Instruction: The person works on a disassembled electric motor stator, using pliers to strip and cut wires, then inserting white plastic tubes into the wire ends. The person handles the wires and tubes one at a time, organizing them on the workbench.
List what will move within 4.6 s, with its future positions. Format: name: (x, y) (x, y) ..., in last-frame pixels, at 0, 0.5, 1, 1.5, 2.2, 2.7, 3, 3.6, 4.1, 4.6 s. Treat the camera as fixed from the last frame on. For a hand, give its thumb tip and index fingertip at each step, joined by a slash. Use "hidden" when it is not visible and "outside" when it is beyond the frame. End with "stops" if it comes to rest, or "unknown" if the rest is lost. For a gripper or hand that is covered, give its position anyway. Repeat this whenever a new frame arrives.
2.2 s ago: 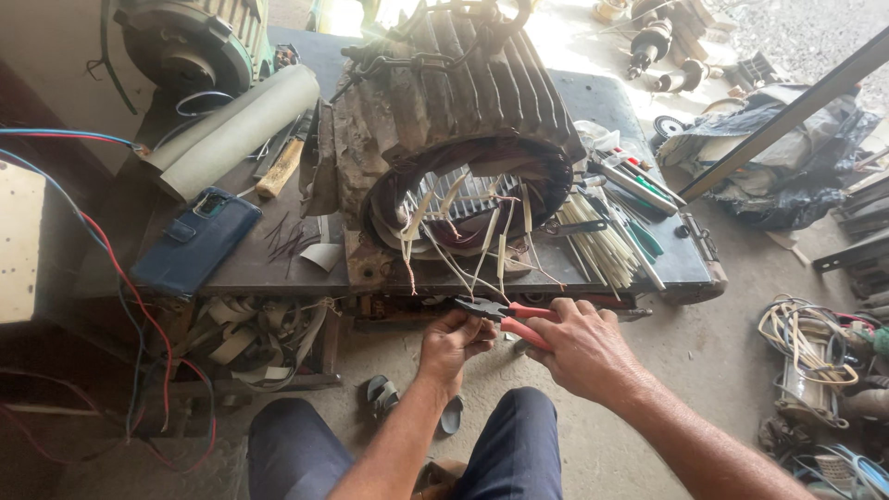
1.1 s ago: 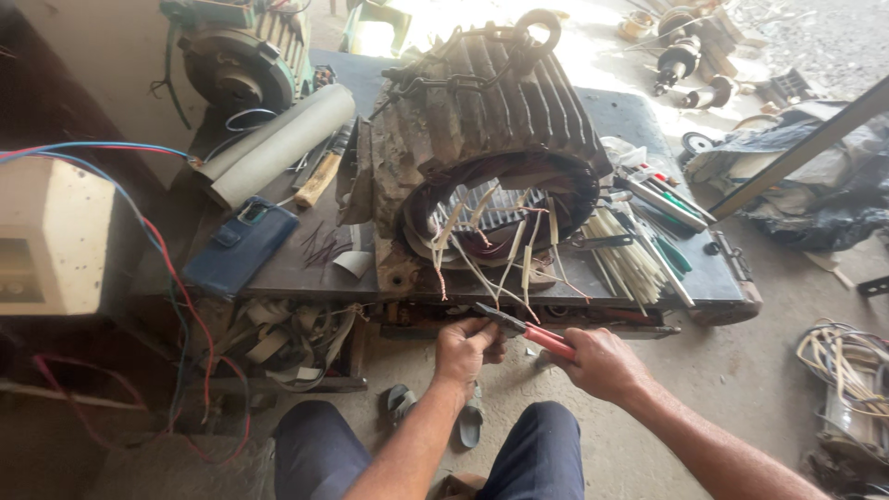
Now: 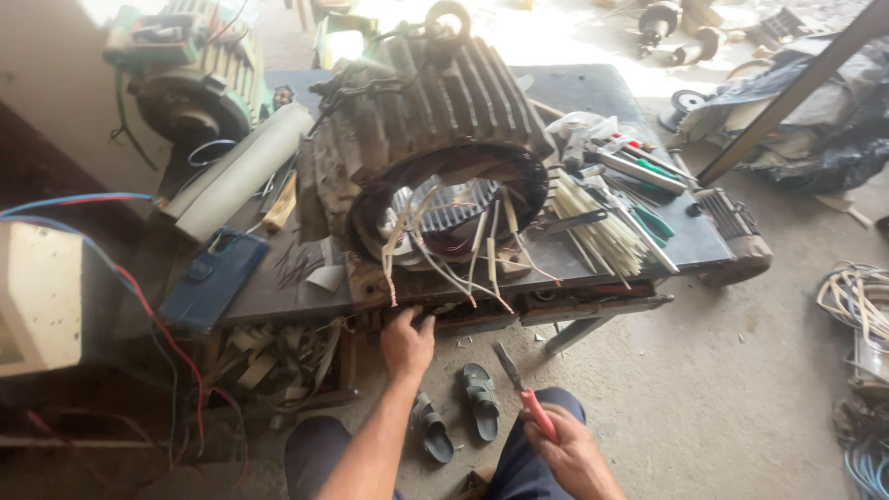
red-handled pliers: (528, 396) (560, 324) (546, 307) (546, 306) (546, 306) (547, 305) (543, 307) (530, 301) (512, 323) (502, 323)
left hand: (433, 316)/(424, 309) (512, 316)/(520, 311) (516, 309)/(523, 307) (519, 311)/(526, 310) (516, 314)/(524, 312) (519, 314)/(526, 314) (518, 317)/(525, 317) (504, 302)/(508, 299) (491, 321)/(497, 313) (460, 320)/(461, 302)
right hand: (530, 430)/(529, 415) (579, 350)/(565, 320) (602, 328)/(588, 322) (602, 326)/(585, 316) (581, 334)/(589, 320) (587, 336)/(595, 321) (573, 328)/(548, 315) (514, 302)/(530, 295) (534, 346)/(542, 336) (509, 342)/(525, 344)

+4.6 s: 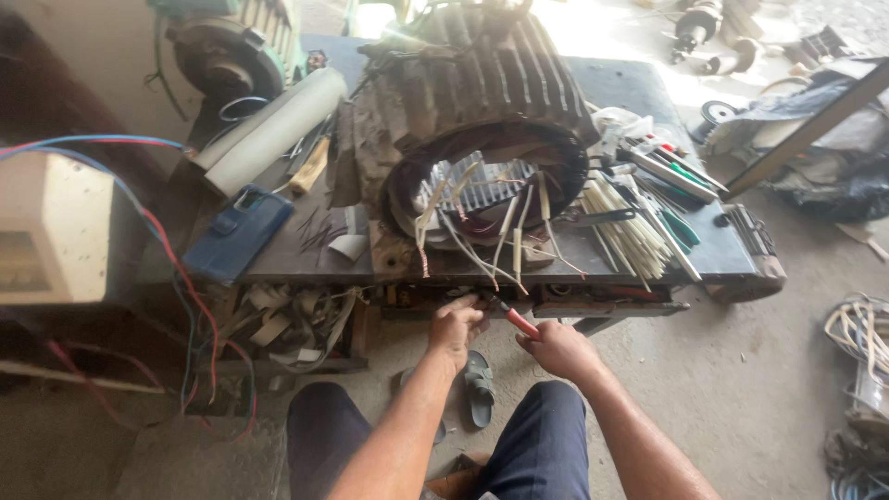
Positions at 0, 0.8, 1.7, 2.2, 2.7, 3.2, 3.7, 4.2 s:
red-handled pliers: (515, 318) hidden (550, 375) (545, 390) (563, 344) (565, 318) (557, 318) (557, 317)
wooden drawer with scraps: (438, 300) (426, 316) (472, 336) stops
sleeved lead with bent thin wire: (547, 226) (547, 226) (547, 226) (547, 226) (546, 239) (542, 240) stops
left hand: (474, 310)/(477, 292) (414, 357)/(414, 345) (492, 282)/(503, 279) (517, 329)/(524, 345) (573, 285)/(575, 254) (578, 278)/(574, 271) (571, 274)/(569, 268) (570, 276)/(566, 270)
right hand: (520, 338)/(535, 342) (420, 296)/(434, 288) (550, 411)/(551, 389) (542, 421)/(544, 406) (549, 368)/(554, 347) (548, 338)/(547, 318) (539, 337)/(535, 325) (540, 337)/(537, 324)

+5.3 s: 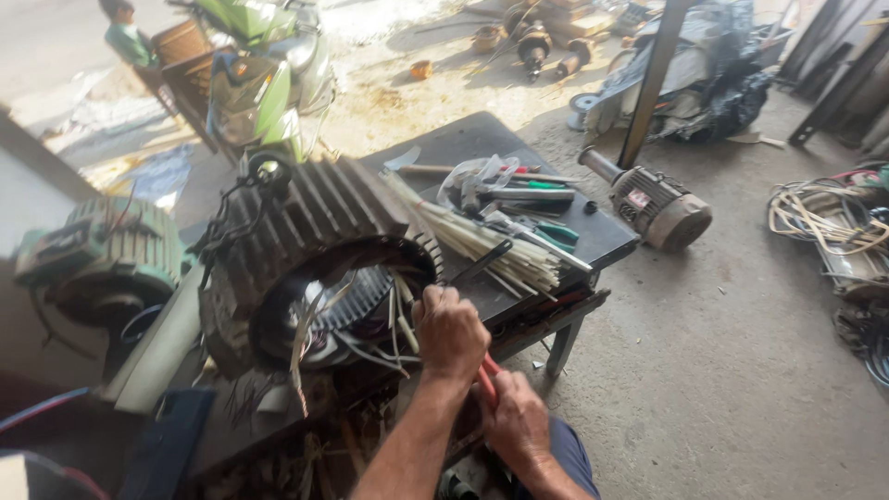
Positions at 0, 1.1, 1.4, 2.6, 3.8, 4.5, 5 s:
red-handled pliers: (486, 372) (414, 435) (342, 434) (267, 427) (430, 497) (359, 431) (304, 403)
long sleeved lead with twisted copper tip: (296, 368) (296, 368) (268, 373) (267, 354) (283, 358) stops
short sleeved lead wire: (234, 335) (234, 335) (234, 335) (234, 335) (234, 335) (271, 342) (282, 328)
left hand: (470, 310)/(466, 315) (283, 422)/(310, 425) (266, 421)/(276, 418) (214, 411)/(209, 405) (365, 451)/(360, 449) (276, 360)/(270, 354) (279, 355)/(277, 347)
right hand: (479, 386)/(490, 382) (426, 469)/(421, 460) (357, 470)/(351, 464) (269, 464)/(284, 459) outside (377, 468)/(355, 468) (319, 430)/(289, 454)

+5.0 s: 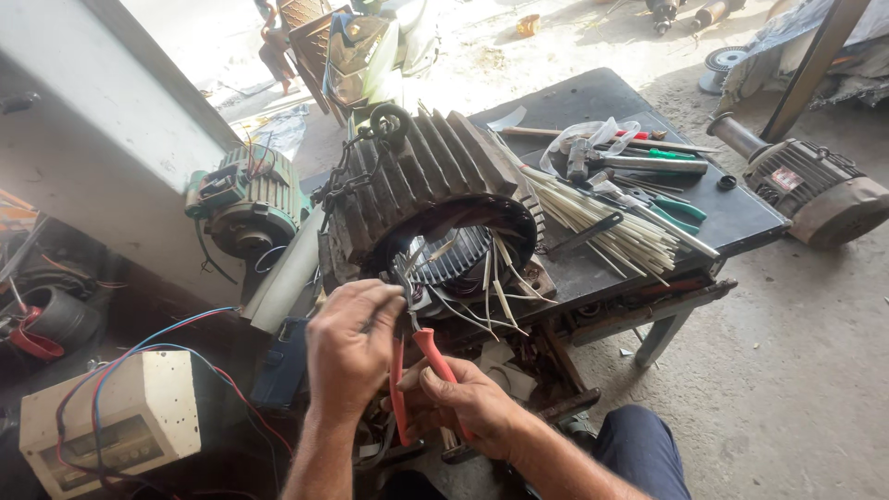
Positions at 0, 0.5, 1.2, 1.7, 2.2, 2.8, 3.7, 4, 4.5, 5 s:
red-handled pliers: (414, 342) (406, 338) (388, 327) (375, 326) (375, 327) (382, 328) (503, 433) (518, 393) (453, 348) (414, 315)
left hand: (399, 295)/(398, 288) (390, 292)/(385, 284) (365, 281)/(361, 281) (350, 283)/(348, 282) (350, 282)/(347, 282) (361, 288)/(353, 284) (433, 400)/(431, 396) (474, 379)/(468, 375) (415, 242)/(415, 241) (402, 255)/(402, 254)
right hand: (426, 367)/(397, 383) (425, 364)/(397, 380) (388, 357)/(375, 374) (366, 360)/(363, 375) (366, 359)/(364, 388) (378, 355)/(372, 381) (512, 472)/(502, 464) (529, 434)/(508, 436) (472, 379)/(439, 387) (426, 342)/(394, 352)

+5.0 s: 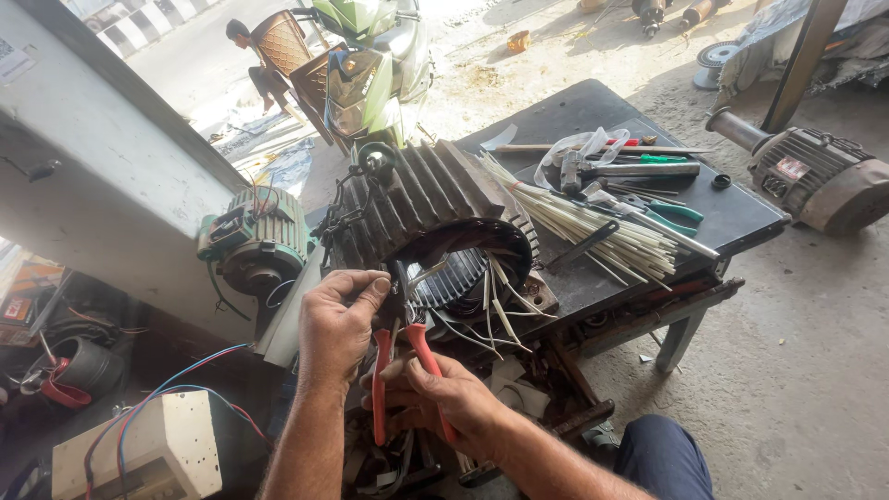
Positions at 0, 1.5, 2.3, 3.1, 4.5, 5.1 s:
red-handled pliers: (400, 336) (399, 334) (551, 464) hidden (515, 389) (515, 389)
lead wire with long white sleeve: (504, 319) (504, 319) (504, 319) (504, 319) (475, 329) (450, 331)
left hand: (385, 280)/(386, 278) (386, 283)/(380, 282) (471, 436)/(466, 447) (489, 367)/(444, 325) (438, 344)/(437, 343) (437, 354)/(421, 326)
right hand: (412, 362)/(384, 373) (394, 356)/(386, 388) (553, 498)/(546, 477) (516, 404)/(507, 389) (464, 313)/(450, 308) (461, 331)/(447, 321)

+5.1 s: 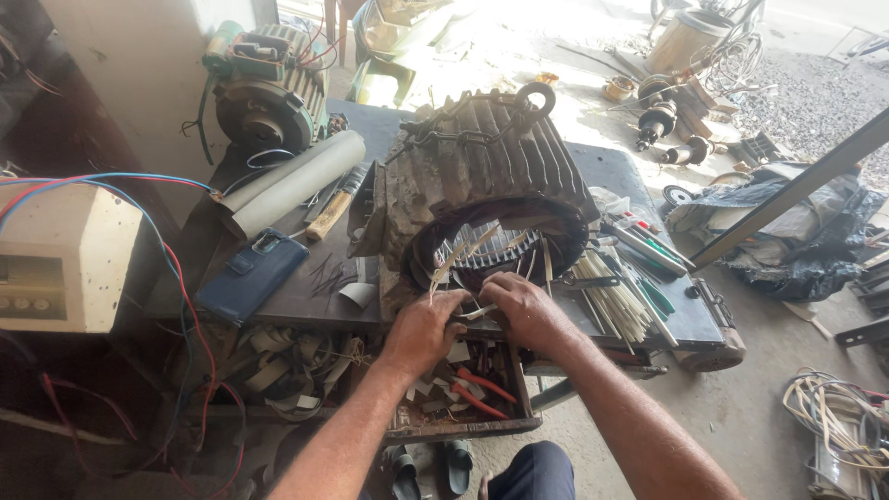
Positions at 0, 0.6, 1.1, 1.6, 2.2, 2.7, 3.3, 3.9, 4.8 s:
lead wire with long white sleeve: (479, 312) (506, 314) (531, 316) (521, 338) (507, 334) (503, 332) (500, 335) (506, 329) (503, 336)
left hand: (465, 327)/(467, 293) (474, 319)/(470, 311) (485, 318)/(481, 306) (541, 366)/(510, 337) (496, 337)/(496, 335) (491, 338)/(488, 332) (500, 354)/(490, 322) (490, 335)/(492, 329) (581, 357)/(545, 322)
right hand: (491, 319)/(485, 303) (492, 315)/(484, 303) (546, 298)/(542, 291) (535, 331)/(517, 311) (520, 327)/(516, 326) (517, 327)/(513, 320) (512, 331)/(507, 323) (534, 318)/(526, 299) (553, 276)/(556, 280)

